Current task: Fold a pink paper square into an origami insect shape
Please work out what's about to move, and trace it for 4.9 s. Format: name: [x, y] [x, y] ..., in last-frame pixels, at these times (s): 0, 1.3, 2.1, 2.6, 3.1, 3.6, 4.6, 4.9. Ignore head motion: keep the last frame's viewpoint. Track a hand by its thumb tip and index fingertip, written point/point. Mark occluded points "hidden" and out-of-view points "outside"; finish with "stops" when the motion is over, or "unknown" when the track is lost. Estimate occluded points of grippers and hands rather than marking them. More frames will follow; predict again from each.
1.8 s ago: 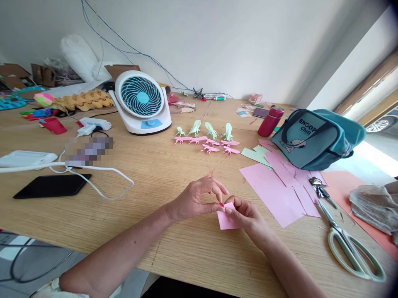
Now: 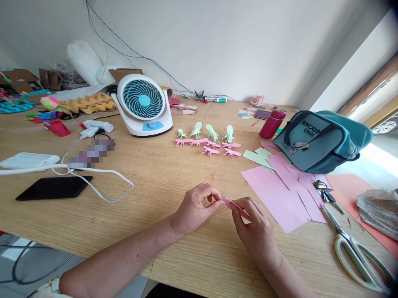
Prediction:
small folded pink paper: [236, 205] [232, 223] [232, 221] [230, 218] [233, 215] [231, 216] [230, 215] [228, 213]
left hand: [223, 199]/[221, 203] [226, 214]/[219, 210] [231, 216]/[222, 212] [228, 207]/[225, 207] [228, 209]/[226, 209] [228, 206]/[225, 209] [231, 208]/[226, 213] [227, 204]/[221, 209]
right hand: [233, 207]/[230, 209] [231, 211]/[232, 221] [231, 207]/[231, 217] [230, 205]/[230, 215] [232, 202]/[232, 212] stops

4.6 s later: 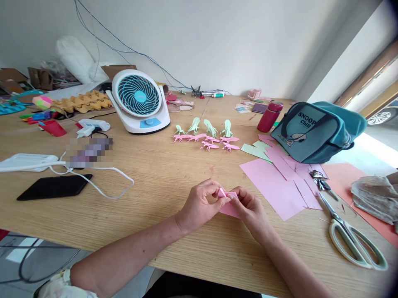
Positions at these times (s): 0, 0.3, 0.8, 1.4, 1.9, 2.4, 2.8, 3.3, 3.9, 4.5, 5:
left hand: [230, 198]/[225, 203] [226, 195]/[220, 200] [224, 193]/[217, 195] [223, 195]/[223, 184] [227, 197]/[222, 197] [228, 197]/[222, 198] [230, 197]/[225, 200] [232, 204]/[230, 205] [231, 196]/[223, 201] [230, 195]/[217, 199] [228, 193]/[221, 201]
right hand: [228, 194]/[230, 203] [229, 193]/[229, 201] [229, 195]/[226, 192] [223, 202]/[221, 205] [224, 199]/[224, 205] [224, 199]/[227, 209] [225, 200]/[222, 203] [226, 205]/[220, 200] [224, 201]/[224, 209] stops

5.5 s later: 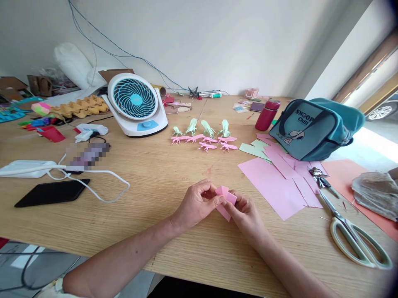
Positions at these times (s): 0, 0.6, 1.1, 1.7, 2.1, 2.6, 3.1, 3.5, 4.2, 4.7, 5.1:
small folded pink paper: [226, 202] [223, 202] [223, 202] [219, 204] [218, 205] [218, 206] [223, 201] [222, 200] [221, 203] [218, 207] [219, 207]
left hand: [223, 195]/[217, 200] [220, 197]/[215, 200] [220, 191]/[215, 200] [222, 195]/[212, 203] [221, 192]/[211, 200] [219, 184]/[218, 197] [222, 196]/[215, 199] [221, 196]/[213, 200] [220, 189]/[219, 197] [223, 193]/[215, 200] [219, 185]/[221, 197]
right hand: [221, 199]/[224, 209] [219, 199]/[220, 209] [219, 200]/[225, 211] [217, 203]/[221, 214] [215, 205]/[223, 215] [216, 205]/[222, 214] [220, 198]/[221, 207] [220, 199]/[219, 194] [222, 200]/[227, 209] [216, 202]/[223, 211] [217, 203]/[224, 212]

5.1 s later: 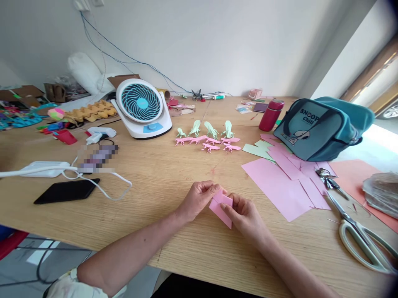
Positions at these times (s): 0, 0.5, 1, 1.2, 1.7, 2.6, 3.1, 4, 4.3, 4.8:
small folded pink paper: [221, 206] [226, 202] [225, 202] [225, 196] [224, 187] [221, 186] [223, 189] [225, 192] [227, 200] [235, 215]
left hand: [222, 185]/[224, 197] [225, 193]/[219, 199] [227, 195]/[219, 200] [225, 191]/[217, 197] [221, 185]/[221, 186] [221, 184]/[220, 188] [222, 191]/[220, 193] [219, 194]/[217, 197] [225, 202]/[221, 201] [228, 223]/[226, 221]
right hand: [219, 202]/[227, 212] [224, 200]/[229, 207] [223, 201]/[226, 208] [222, 203]/[220, 204] [232, 194]/[226, 196] [228, 201]/[225, 185] [227, 197]/[227, 195] [224, 201]/[221, 193] [241, 193]/[239, 186] [251, 216]/[244, 213]

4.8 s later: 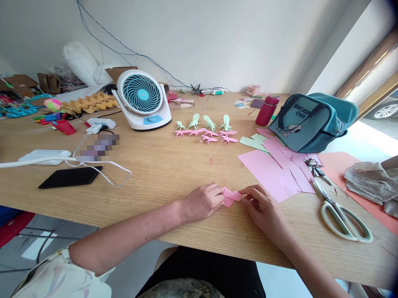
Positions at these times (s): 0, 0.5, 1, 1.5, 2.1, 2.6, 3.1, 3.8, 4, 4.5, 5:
small folded pink paper: [231, 197] [231, 198] [231, 199] [230, 201] [228, 196] [228, 195] [228, 194] [223, 195] stops
left hand: [225, 203]/[223, 203] [230, 196]/[229, 197] [233, 196]/[229, 195] [229, 197]/[230, 198] [225, 200]/[229, 204] [228, 205]/[232, 201] [227, 207]/[234, 201] [226, 211]/[232, 205] [222, 212]/[230, 206] [229, 234]/[234, 204] [228, 229]/[235, 202]
right hand: [244, 197]/[238, 195] [238, 195]/[233, 194] [237, 196]/[238, 196] [237, 197]/[238, 201] [245, 205]/[232, 201] [247, 210]/[237, 206] [248, 214]/[233, 205] [246, 213]/[234, 207] [250, 215]/[238, 210] [245, 213]/[236, 205] [249, 214]/[234, 203]

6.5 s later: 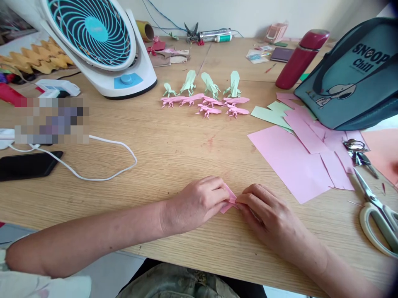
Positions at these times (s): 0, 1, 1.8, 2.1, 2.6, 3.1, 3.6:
left hand: [227, 202]/[230, 209] [233, 196]/[231, 202] [230, 195]/[232, 202] [231, 195]/[230, 202] [231, 195]/[230, 203] [231, 195]/[228, 204] [233, 196]/[232, 200]
right hand: [243, 205]/[239, 212] [260, 227]/[238, 211] [254, 220]/[238, 204] [254, 221]/[235, 202] [254, 218]/[234, 205] [254, 220]/[234, 204] [252, 216]/[235, 203]

